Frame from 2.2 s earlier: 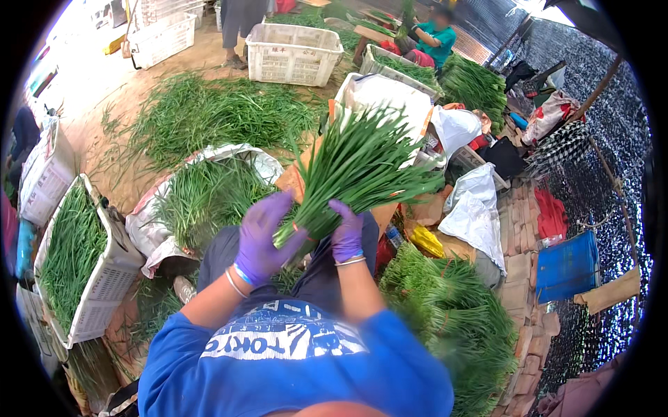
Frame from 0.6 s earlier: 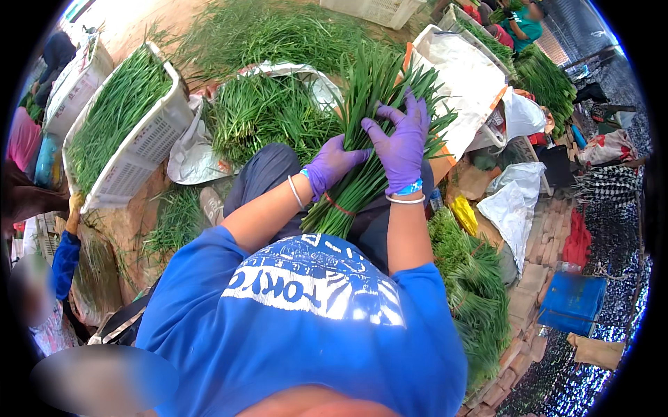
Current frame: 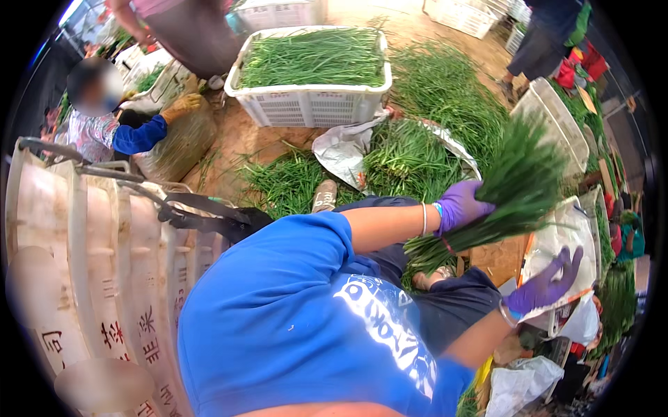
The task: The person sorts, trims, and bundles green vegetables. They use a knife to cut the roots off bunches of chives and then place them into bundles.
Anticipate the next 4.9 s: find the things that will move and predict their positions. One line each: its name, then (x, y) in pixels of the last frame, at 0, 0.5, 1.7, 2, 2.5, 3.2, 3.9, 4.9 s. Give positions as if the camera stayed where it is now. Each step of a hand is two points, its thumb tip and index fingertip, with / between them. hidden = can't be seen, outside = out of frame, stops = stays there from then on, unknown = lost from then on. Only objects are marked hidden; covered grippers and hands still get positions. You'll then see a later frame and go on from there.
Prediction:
chive bundle tied with a red band: (499, 198) (509, 199) (491, 219) (490, 218) (489, 223) (487, 238) (484, 227) (472, 225)
left hand: (499, 214)/(496, 201) (494, 219)/(494, 202) (470, 220)/(488, 190) (468, 222)/(475, 206) (469, 220)/(471, 211) (449, 245)/(451, 256) (454, 241)/(463, 213) (444, 256)/(444, 253)
right hand: (564, 265)/(569, 257) (487, 228)/(494, 216) (486, 229)/(496, 228) (483, 230)/(491, 231) (483, 236)/(489, 235) (485, 247)/(490, 248) (472, 240)/(489, 244) (465, 243)/(483, 248)

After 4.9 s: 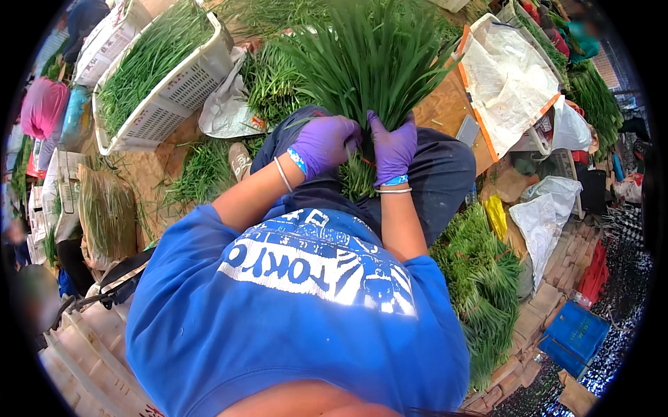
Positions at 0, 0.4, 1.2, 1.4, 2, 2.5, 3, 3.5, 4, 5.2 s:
chive bundle tied with a red band: (367, 92) (372, 91) (350, 93) (338, 95) (323, 95) (346, 84) (428, 40) (357, 124) (360, 143) (359, 148)
left hand: (358, 143)/(356, 139) (348, 154)/(349, 150) (232, 9)/outside (258, 23)/(245, 3) (276, 65)/(274, 57) (204, 51)/(207, 48) (333, 154)/(340, 121) (350, 141)/(367, 149) (357, 152)/(368, 166) (358, 150)/(370, 166)
right hand: (372, 115)/(398, 106) (377, 114)/(398, 105) (354, 127)/(375, 108) (350, 130)/(372, 107) (341, 138)/(365, 113) (358, 126)/(386, 108) (424, 76)/(446, 67) (351, 139)/(348, 135) (358, 147)/(348, 154) (360, 149)/(349, 154)

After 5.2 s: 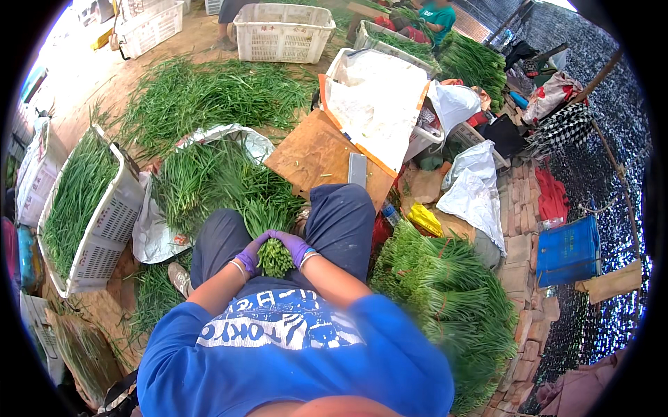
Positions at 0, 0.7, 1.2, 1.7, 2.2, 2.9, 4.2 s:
chive bundle tied with a red band: (271, 229) (270, 228) (302, 216) (477, 220) (522, 255) (428, 300) (439, 283)
left hand: (271, 232)/(287, 240) (268, 229)/(286, 237) (233, 192)/(252, 206) (323, 159)/(329, 185) (285, 158)/(287, 175) (261, 186)/(266, 201) (149, 287)/(202, 61)
right hand: (272, 230)/(265, 238) (275, 227)/(266, 234) (275, 227)/(264, 191) (395, 209)/(440, 181) (519, 264)/(520, 244) (451, 293)/(452, 276) (238, 226)/(234, 165)

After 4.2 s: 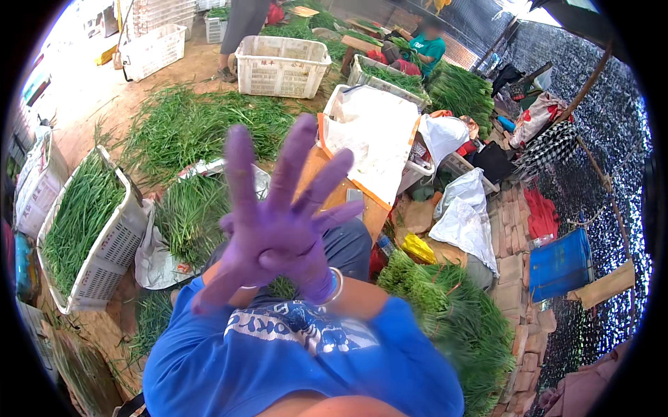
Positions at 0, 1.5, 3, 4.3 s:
left hand: (198, 313)/(239, 125) (254, 220)/(255, 191) (298, 276)/(306, 270) (286, 276)/(287, 280)
right hand: (256, 260)/(251, 206) (249, 259)/(249, 229) (276, 274)/(274, 260) (281, 294)/(274, 292)

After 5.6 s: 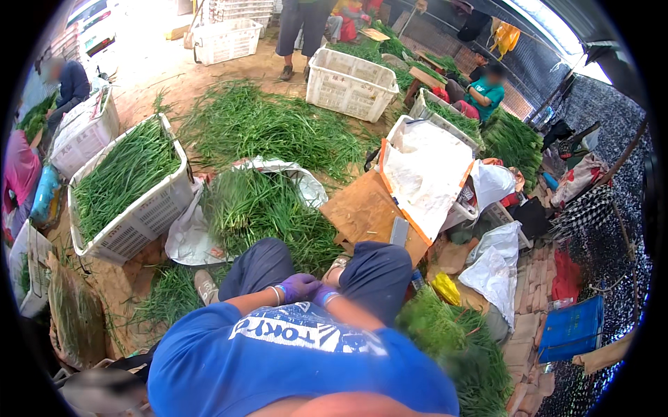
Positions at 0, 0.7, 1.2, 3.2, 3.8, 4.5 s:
left hand: (322, 285)/(319, 287) (327, 287)/(323, 288) (321, 285)/(318, 287) (287, 276)/(282, 280) (253, 232)/(228, 221) (242, 229)/(218, 222)
right hand: (314, 301)/(309, 300) (319, 302)/(316, 301) (316, 303)/(312, 301) (325, 213)/(337, 208) (324, 225)/(330, 205) (324, 223)/(330, 209)

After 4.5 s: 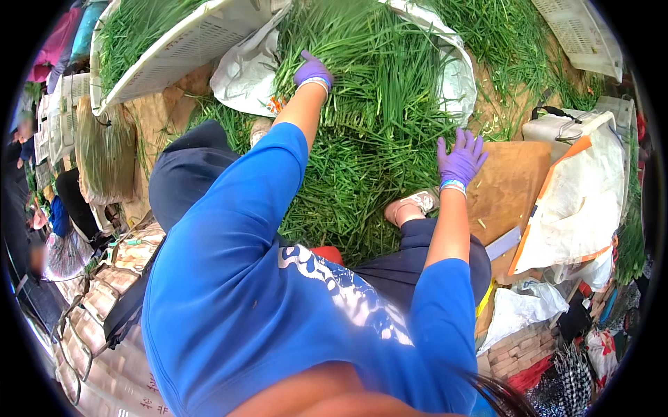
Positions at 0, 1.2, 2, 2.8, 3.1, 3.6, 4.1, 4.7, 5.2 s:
loose bunch of chives: (322, 44) (345, 27) (342, 15) outside outside outside (429, 73) (467, 133) (492, 154)
left hand: (333, 76)/(302, 55) (323, 65)/(311, 43) (325, 88)/(334, 92) (272, 149)/(295, 142) (231, 129)/(252, 120) (270, 129)/(295, 117) (363, 181)/(376, 140) (368, 211)/(369, 185) (381, 209)/(416, 174)
right hand: (444, 141)/(463, 130) (381, 164)/(392, 155) (391, 166)/(382, 153) (413, 139)/(408, 136) (401, 153)/(399, 153) (397, 138)/(394, 134) (377, 188)/(361, 141) (448, 199)/(413, 149) (450, 208)/(451, 187)

